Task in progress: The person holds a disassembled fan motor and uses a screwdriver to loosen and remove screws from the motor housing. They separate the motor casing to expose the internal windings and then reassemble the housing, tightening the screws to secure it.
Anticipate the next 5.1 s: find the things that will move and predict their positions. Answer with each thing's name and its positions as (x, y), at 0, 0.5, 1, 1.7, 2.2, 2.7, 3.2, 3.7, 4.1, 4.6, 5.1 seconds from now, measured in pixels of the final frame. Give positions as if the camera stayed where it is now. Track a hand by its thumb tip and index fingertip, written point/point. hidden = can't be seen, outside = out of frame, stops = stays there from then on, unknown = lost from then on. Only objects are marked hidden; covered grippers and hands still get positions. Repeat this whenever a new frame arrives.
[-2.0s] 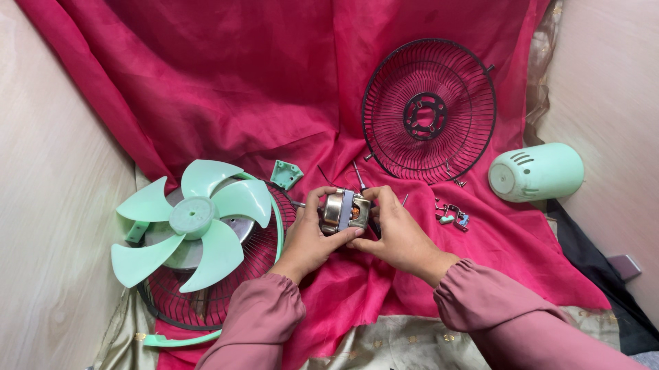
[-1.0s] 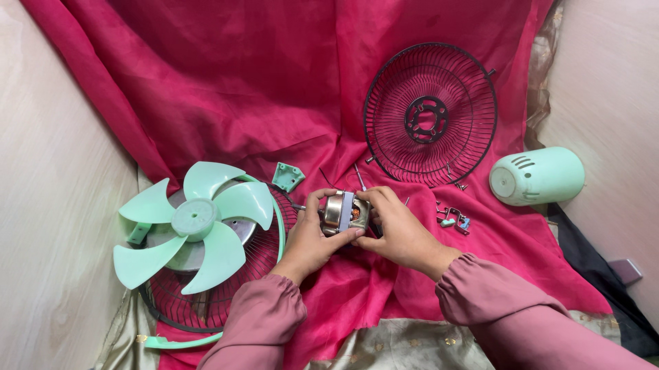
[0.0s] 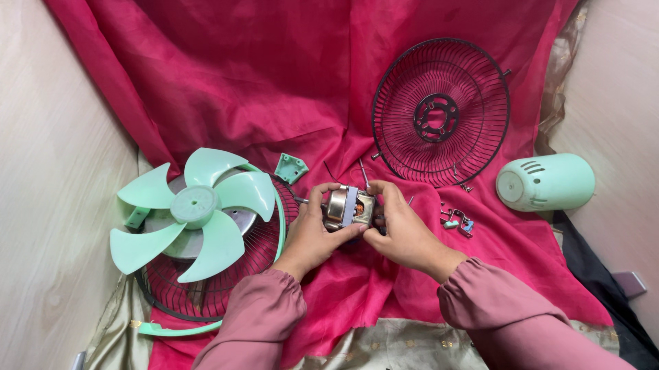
right hand: (364, 228)/(370, 183) (363, 225)/(367, 176) (365, 224)/(369, 175) (370, 214)/(367, 184) (372, 214)/(366, 187) (374, 210)/(371, 187) (369, 197)/(375, 189) (363, 203)/(362, 187) (358, 192)/(363, 185) (348, 190)/(347, 185) (323, 171)/(326, 162)

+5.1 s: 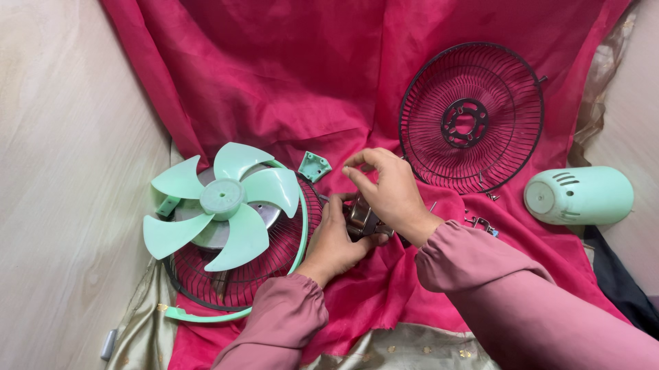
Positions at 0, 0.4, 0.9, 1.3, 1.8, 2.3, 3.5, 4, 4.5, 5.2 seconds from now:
metal fan motor with shaft and wires: (366, 218) (373, 213) (371, 214) (370, 217) (365, 193) (347, 166) (401, 195) (390, 215) (390, 214) (378, 219)
left hand: (388, 237)/(351, 197) (385, 236)/(349, 188) (386, 239)/(353, 186) (384, 244)/(351, 193) (376, 209)/(346, 178) (306, 172)/(346, 164) (399, 207)/(334, 178) (396, 205)/(388, 194) (392, 209)/(388, 195) (378, 205)/(382, 197)
right hand: (348, 172)/(351, 163) (412, 174)/(414, 169) (412, 217)/(406, 218) (390, 221)/(386, 223) (411, 197)/(398, 192) (437, 223)/(441, 210) (419, 190)/(394, 190) (407, 198)/(374, 197) (408, 206)/(390, 186) (415, 197)/(387, 189)

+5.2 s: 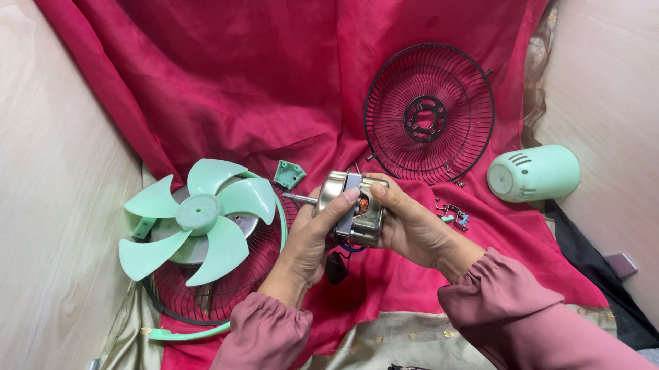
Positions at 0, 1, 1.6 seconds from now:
metal fan motor with shaft and wires: (351, 208) (343, 214) (339, 219)
left hand: (348, 193)/(353, 187) (334, 205)/(349, 199) (316, 188)/(333, 209)
right hand: (381, 182)/(357, 180) (356, 202)/(354, 184) (354, 203)/(354, 189)

